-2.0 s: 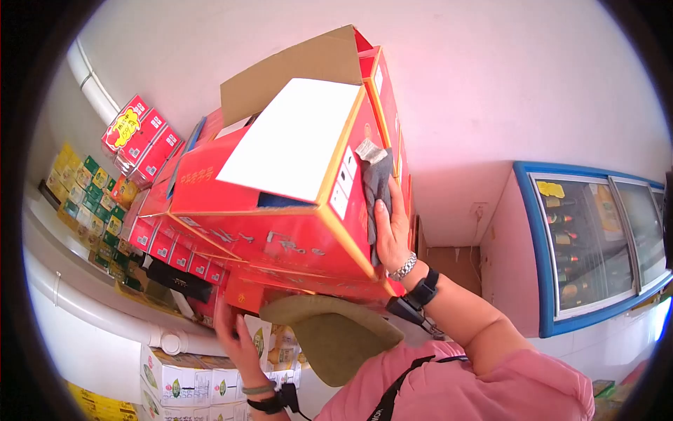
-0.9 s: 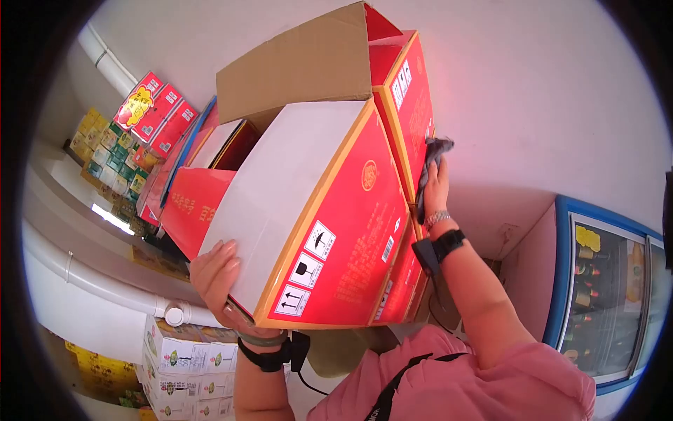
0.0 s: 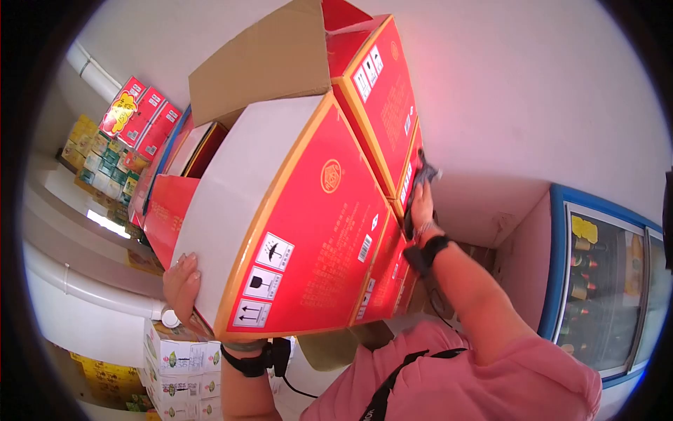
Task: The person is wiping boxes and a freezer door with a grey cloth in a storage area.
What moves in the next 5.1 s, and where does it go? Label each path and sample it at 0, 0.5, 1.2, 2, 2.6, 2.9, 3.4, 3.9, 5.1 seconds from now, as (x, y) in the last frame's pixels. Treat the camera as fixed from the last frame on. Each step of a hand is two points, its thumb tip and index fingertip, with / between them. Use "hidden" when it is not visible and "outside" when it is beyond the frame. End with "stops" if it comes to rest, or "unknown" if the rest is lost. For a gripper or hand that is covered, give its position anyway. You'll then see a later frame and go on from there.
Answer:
grey cloth: (424, 176) (413, 151) (416, 233) (346, 342) (533, 386) (546, 349) (565, 270) (555, 354) (609, 371)
left hand: (273, 294)/(195, 280) (282, 312)/(195, 274) (273, 298)/(198, 270) (193, 327)/(194, 288) (199, 303)/(203, 268) (191, 317)/(197, 268) (174, 290)/(176, 245) (180, 299)/(188, 251) (543, 357)/(550, 339)
right hand: (418, 183)/(424, 175) (408, 157)/(412, 144) (408, 237)/(417, 234) (344, 318)/(337, 315) (538, 388)/(548, 378) (521, 373)/(533, 357) (548, 287)/(563, 266) (530, 377)/(546, 362) (605, 379)/(610, 376)

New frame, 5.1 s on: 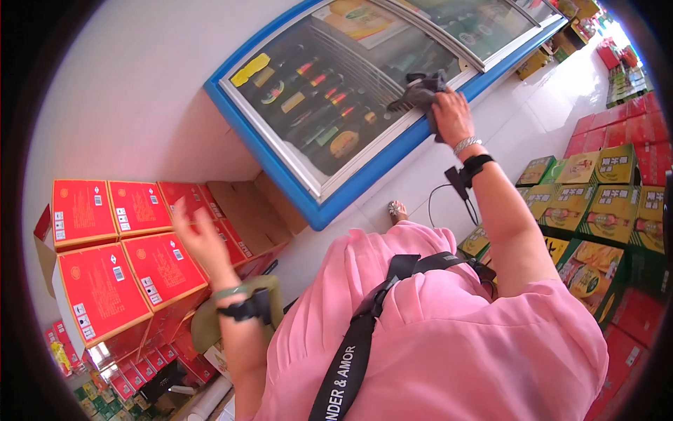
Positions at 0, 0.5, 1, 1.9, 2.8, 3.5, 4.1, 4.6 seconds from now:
grey cloth: (425, 95) (437, 51) (321, 72) (352, 27) (416, 55) (328, 135) (459, 74) (359, 160)
left hand: (199, 210)/(181, 200) (291, 151)/(257, 138) (287, 152)/(261, 138) (286, 150)/(264, 137) (288, 150)/(264, 142) (286, 150)/(266, 144) stops
right hand: (434, 105)/(436, 96) (436, 55)/(437, 41) (327, 98)/(315, 80) (346, 46)/(345, 30) (422, 71)/(415, 54) (346, 151)/(324, 144) (463, 88)/(457, 74) (369, 186)/(346, 182)

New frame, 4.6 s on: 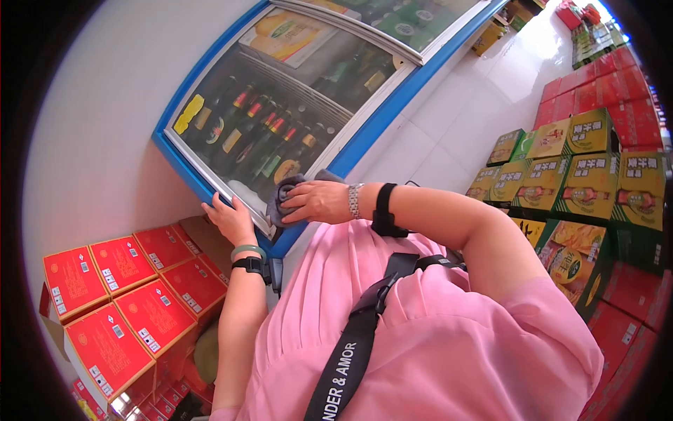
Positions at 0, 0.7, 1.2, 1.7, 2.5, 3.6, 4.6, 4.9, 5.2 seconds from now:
grey cloth: (294, 197) (394, 96) (345, 133) (433, 61) outside outside outside outside outside
left hand: (233, 197)/(215, 193) (234, 200)/(214, 195) (233, 199)/(211, 193) (336, 133)/(315, 118) (337, 127)/(322, 109) (331, 115)/(312, 112) (382, 25)/(360, 20) stops
right hand: (309, 220)/(285, 222) (407, 110)/(390, 96) (367, 153)/(344, 148) (456, 81)/(442, 69) (443, 4)/outside outside outside outside (352, 1)/outside

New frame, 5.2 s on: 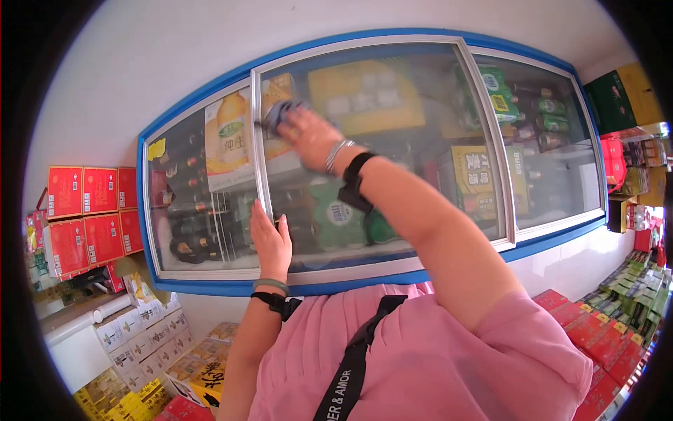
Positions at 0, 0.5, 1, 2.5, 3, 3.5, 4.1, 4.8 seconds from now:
grey cloth: (282, 116) (425, 66) (398, 33) (442, 79) (273, 153) (477, 132) (307, 215) (384, 210)
right hand: (299, 146)/(284, 127) (431, 93)/(423, 72) (385, 50)/(391, 32) (433, 101)/(436, 80) (287, 177)/(270, 159) (466, 152)/(475, 130) (324, 242)/(308, 222) (377, 245)/(374, 218)

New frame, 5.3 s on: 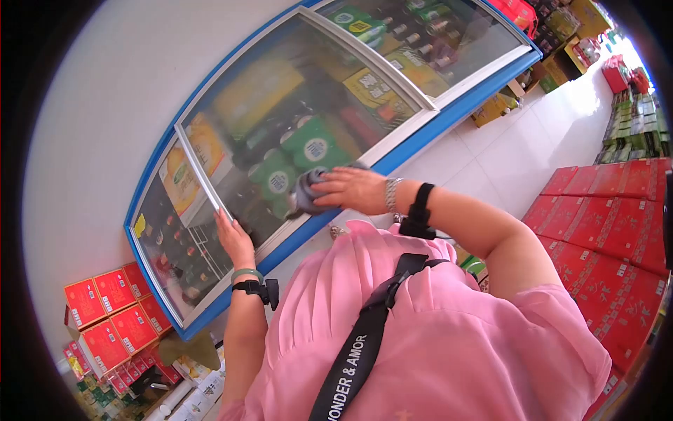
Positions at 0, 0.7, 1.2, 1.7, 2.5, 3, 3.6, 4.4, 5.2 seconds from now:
grey cloth: (313, 189) (461, 122) (433, 82) (417, 76) (329, 13) outside outside hidden (411, 54)
left hand: (234, 220)/(220, 206) (298, 195)/(283, 180) (297, 197)/(283, 181) (312, 178)/(296, 161) (345, 138)/(328, 121) (344, 140)/(328, 122) (342, 143)/(327, 125) (347, 138)/(333, 120) (347, 137)/(335, 119)
right hand: (345, 204)/(318, 202) (467, 141)/(461, 135) (445, 100)/(434, 90) (430, 97)/(418, 79) (340, 24)/(326, 16) (354, 1)/outside outside (457, 20)/(449, 7) (430, 74)/(412, 59)

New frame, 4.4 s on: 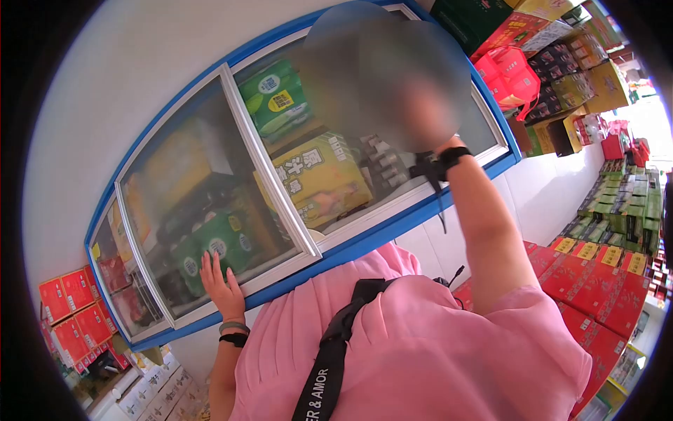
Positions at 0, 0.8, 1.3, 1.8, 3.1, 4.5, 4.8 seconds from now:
grey cloth: hidden (305, 180) (476, 117) (311, 203) (497, 157) outside (370, 0)
left hand: (228, 271)/(216, 253) (228, 271)/(217, 253) (228, 269)/(217, 251) (228, 271)/(216, 255) (231, 267)/(216, 253) (310, 209)/(294, 188) (311, 210)/(295, 189)
right hand: (409, 105)/(404, 83) (324, 207)/(304, 189) (475, 134)/(479, 113) (322, 232)/(307, 209) (500, 183)/(498, 159) (403, 10)/outside (373, 11)/(367, 2)

